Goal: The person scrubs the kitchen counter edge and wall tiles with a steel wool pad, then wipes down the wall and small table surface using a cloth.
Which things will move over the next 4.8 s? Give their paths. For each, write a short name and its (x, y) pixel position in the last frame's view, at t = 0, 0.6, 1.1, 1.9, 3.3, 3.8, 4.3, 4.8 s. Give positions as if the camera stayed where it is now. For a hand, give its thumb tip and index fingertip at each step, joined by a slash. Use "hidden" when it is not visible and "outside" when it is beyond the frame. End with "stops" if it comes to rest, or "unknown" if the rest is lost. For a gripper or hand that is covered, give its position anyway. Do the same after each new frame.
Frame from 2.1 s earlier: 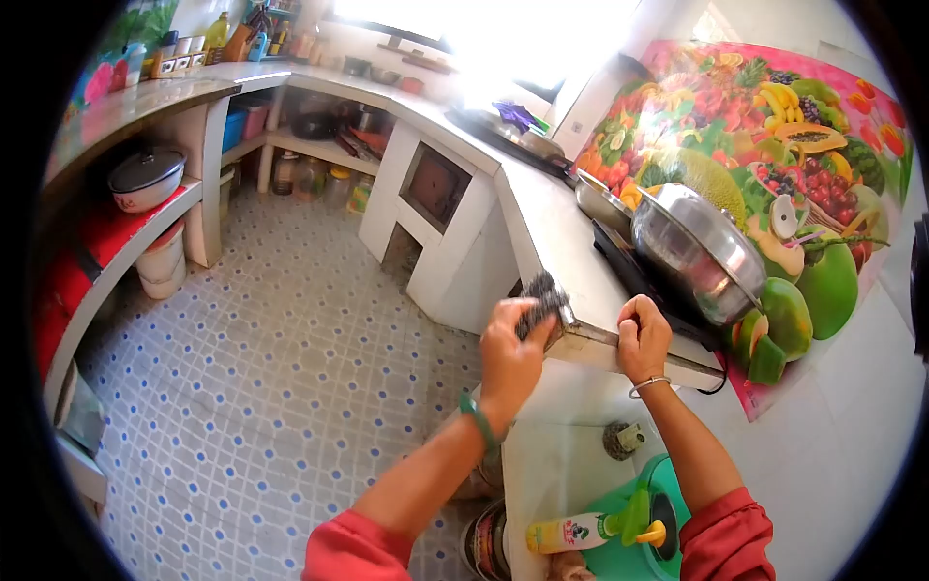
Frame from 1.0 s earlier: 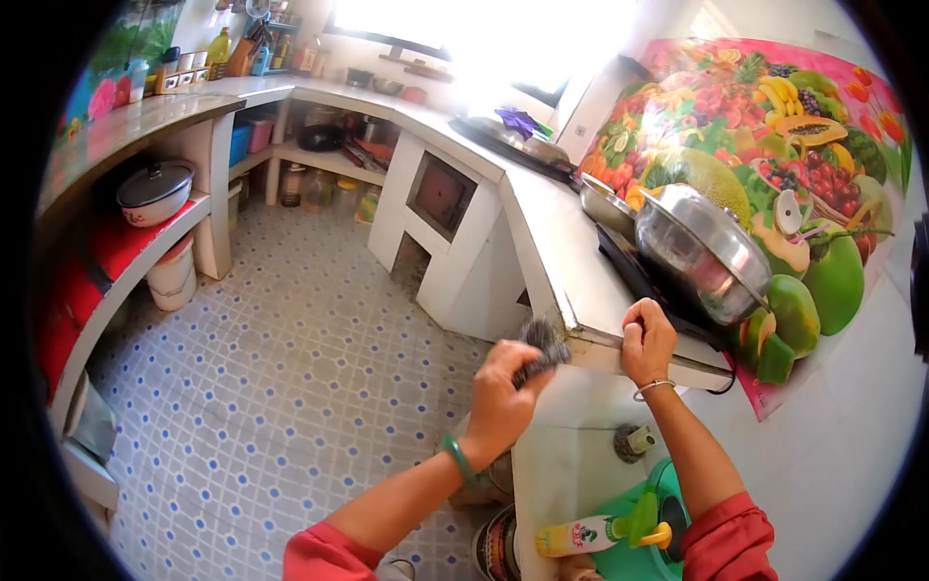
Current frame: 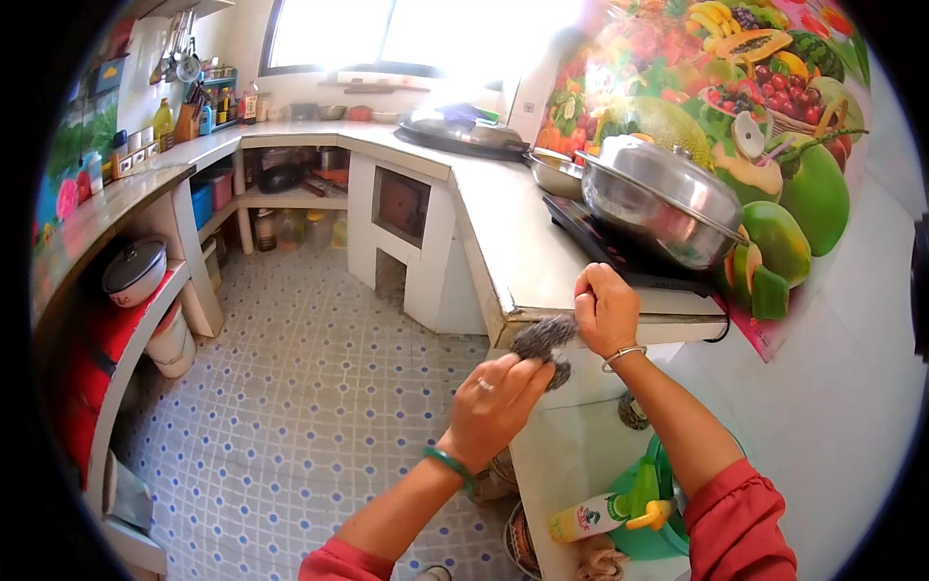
steel wool pad: (544, 343) (503, 353) (505, 310) (489, 500) (496, 490) outside (715, 570) hidden
green plastic bucket: (660, 501) (660, 501) (660, 501) (660, 501) (660, 501) (660, 501) (660, 501) (680, 490)
left hand: (532, 380)/(548, 367) (486, 366)/(501, 350) (483, 316)/(488, 306) (507, 504)/(498, 491) (491, 471)/(495, 461) outside/(644, 577) (678, 578)/(681, 569) (595, 535)/(583, 518)
right hand: (587, 294)/(587, 294) (587, 295)/(589, 292) (587, 294)/(589, 291) (587, 296)/(590, 295) (717, 421)/(712, 407) outside (717, 572)/(726, 558) (708, 514)/(701, 503)

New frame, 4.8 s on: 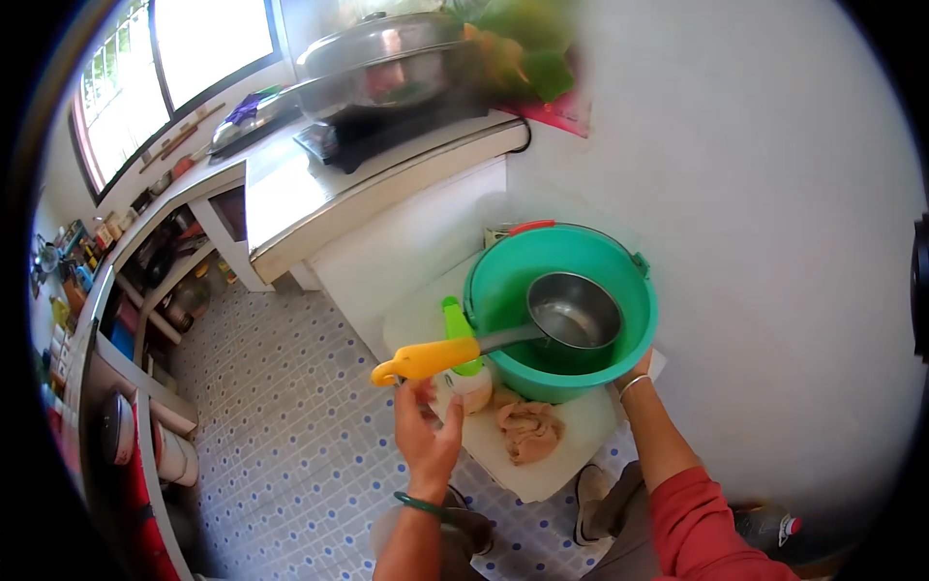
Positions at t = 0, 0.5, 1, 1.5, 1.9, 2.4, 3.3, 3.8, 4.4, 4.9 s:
steel wool pad: hidden hidden hidden hidden (596, 340) (618, 175) (555, 214) hidden hidden (638, 197)
spray bottle with green trigger: (469, 378) (449, 379) (418, 400) (469, 444) (577, 455) (613, 373) (598, 333) stops
green plastic bucket: (559, 312) (559, 310) (507, 305) (481, 305) stops
left hand: (454, 401)/(433, 388) (470, 380)/(442, 357) (442, 407)/(404, 381) (497, 458)/(452, 427) (592, 468)/(563, 423) (621, 394)/(597, 355) (607, 358)/(586, 353) (601, 361)/(578, 340) (602, 371)/(578, 350) (576, 381)/(555, 352)
right hand: (636, 323)/(621, 313) (618, 316)/(605, 308) (582, 317)/(571, 310) (563, 325)/(554, 317) (625, 325)/(595, 324) (637, 188)/(621, 153) (541, 237)/(531, 217) (541, 226)/(534, 211) (604, 293)/(594, 273) (644, 236)/(636, 215)

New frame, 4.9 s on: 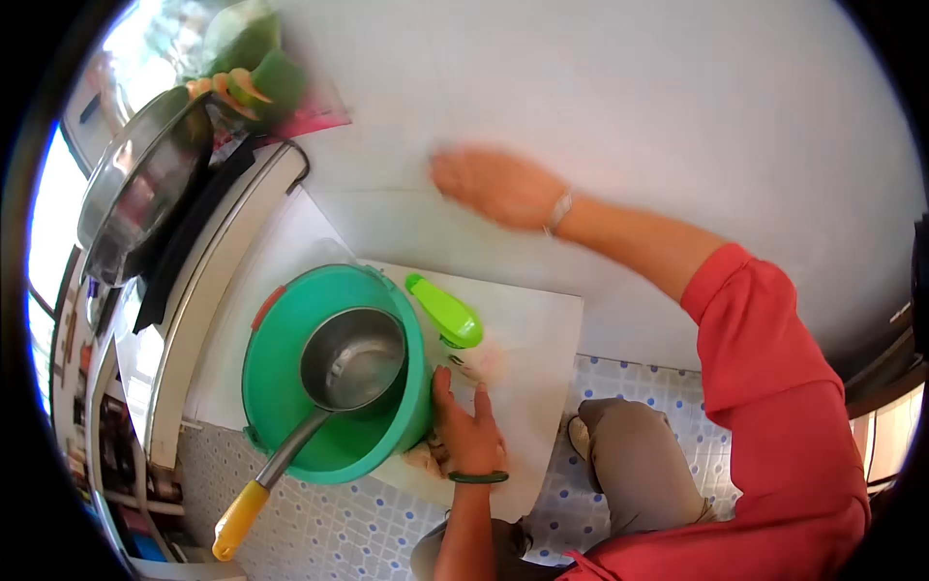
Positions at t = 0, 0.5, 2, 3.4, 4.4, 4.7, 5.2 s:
steel wool pad: (440, 154) (511, 62) (515, 294) stops
clear plastic jar of dried food: (316, 251) (316, 251) (316, 251) (318, 269) (150, 181) hidden (583, 559)
left hand: (481, 390)/(444, 371) (486, 392)/(452, 369) (504, 418)/(476, 400) (492, 411)/(490, 397) (515, 440)/(516, 428) (491, 471)/(492, 462) (465, 503)/(463, 496)
right hand: (466, 196)/(443, 179) (553, 127)/(522, 96) (588, 377)/(548, 351) (330, 278)/(300, 254) unknown

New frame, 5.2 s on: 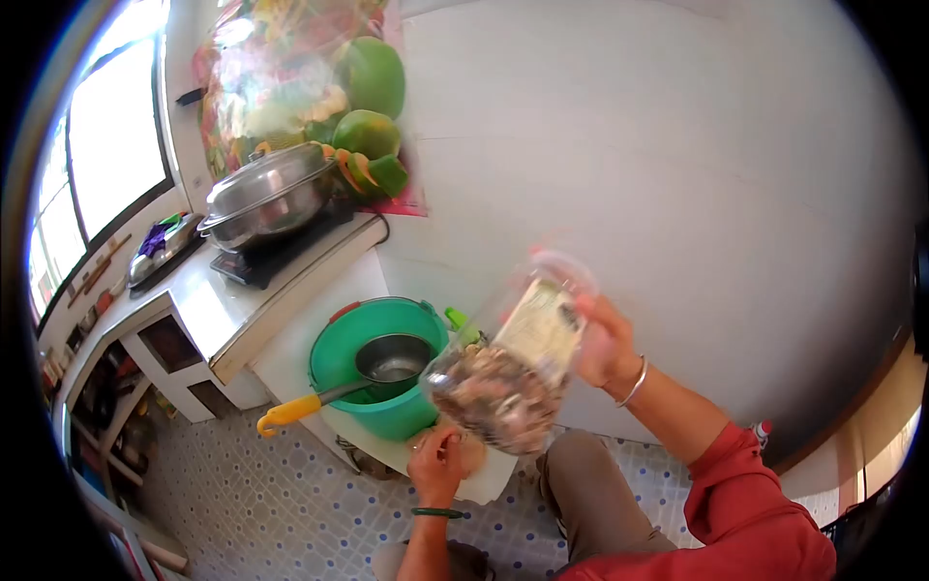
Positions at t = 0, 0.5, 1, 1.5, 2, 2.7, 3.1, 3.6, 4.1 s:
clear plastic jar of dried food: (512, 356) (554, 389) (559, 402) (568, 407) (597, 435) (574, 470) (525, 452) (437, 219) (390, 273)
left hand: (454, 439)/(453, 433) (443, 442)/(443, 434) (444, 440)/(444, 430) (451, 438)/(449, 430) (453, 436)/(453, 427) (446, 438)/(446, 429) (448, 440)/(448, 431) (468, 433)/(467, 426) (468, 421)/(469, 414)
right hand: (579, 301)/(534, 258) (615, 372)/(576, 284) (632, 401)/(589, 294) (646, 389)/(596, 303) (679, 428)/(604, 324) (670, 401)/(612, 344) (608, 448)/(563, 342) (446, 228)/(440, 163) (388, 283)/(379, 250)

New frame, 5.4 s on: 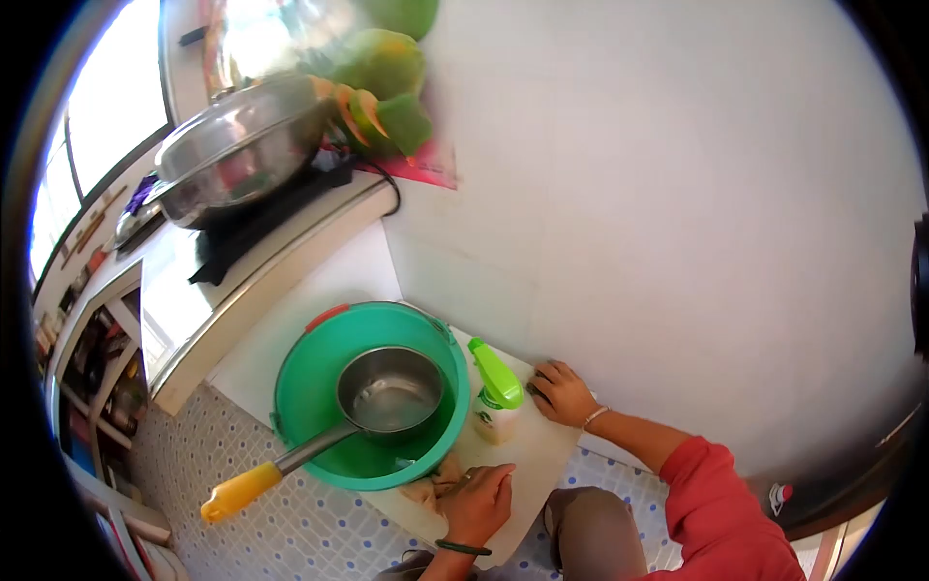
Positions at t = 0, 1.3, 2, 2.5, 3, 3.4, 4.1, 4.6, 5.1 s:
steel wool pad: (537, 383) (418, 197) (470, 229) (485, 240) (468, 235) (406, 225) (508, 351) (611, 386) (580, 455)
left hand: (506, 477)/(509, 467) (496, 472)/(496, 463) (495, 477)/(496, 471) (498, 469)/(499, 469) (492, 466)/(490, 466) (492, 464)/(492, 456) (502, 479)/(503, 473) (516, 505)/(518, 495) (558, 501)/(530, 463)
right hand: (537, 399)/(533, 381) (437, 213)/(423, 206) (486, 247)/(464, 246) (490, 255)/(477, 250) (476, 249)/(463, 245) (415, 240)/(406, 235) (515, 373)/(506, 364) (624, 407)/(608, 395) (594, 456)/(583, 442)

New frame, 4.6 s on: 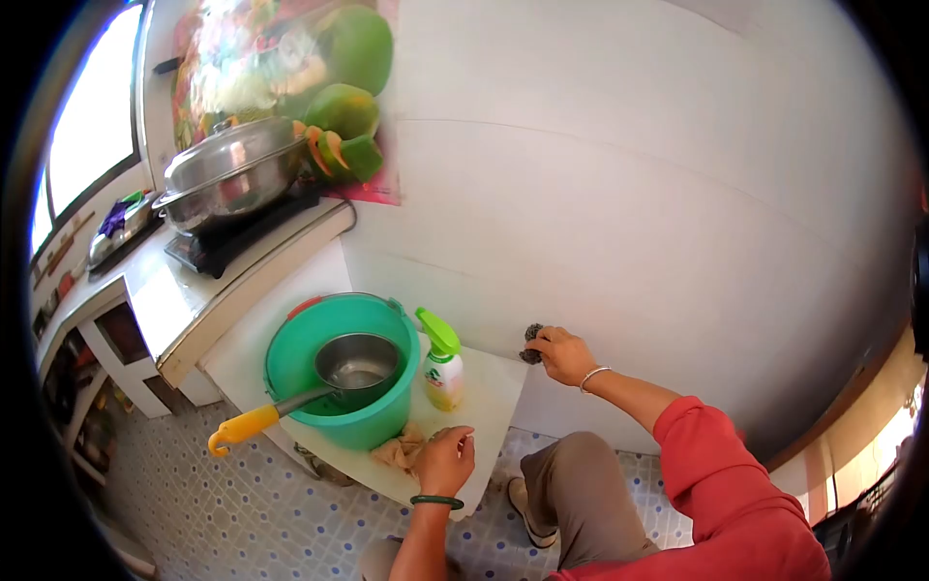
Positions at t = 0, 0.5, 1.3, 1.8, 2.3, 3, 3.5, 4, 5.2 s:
steel wool pad: (533, 343) (522, 406) (497, 208) (528, 291) (527, 328) (514, 255) (515, 273) (549, 279) (593, 190)
left hand: (470, 440)/(470, 432) (506, 439)/(476, 411) (506, 221)/(481, 201) (551, 301)/(526, 282) (548, 333)/(523, 314) (537, 276)/(518, 248) (537, 294)/(521, 266) (566, 305)/(558, 274) (605, 225)/(605, 186)
right hand: (545, 355)/(530, 347) (530, 402)/(519, 394) (594, 345)/(574, 358) (609, 351)/(592, 360) (613, 352)/(595, 361) (603, 357)/(584, 368) (595, 358)/(576, 372) (597, 355)/(578, 367) (607, 358)/(590, 369)

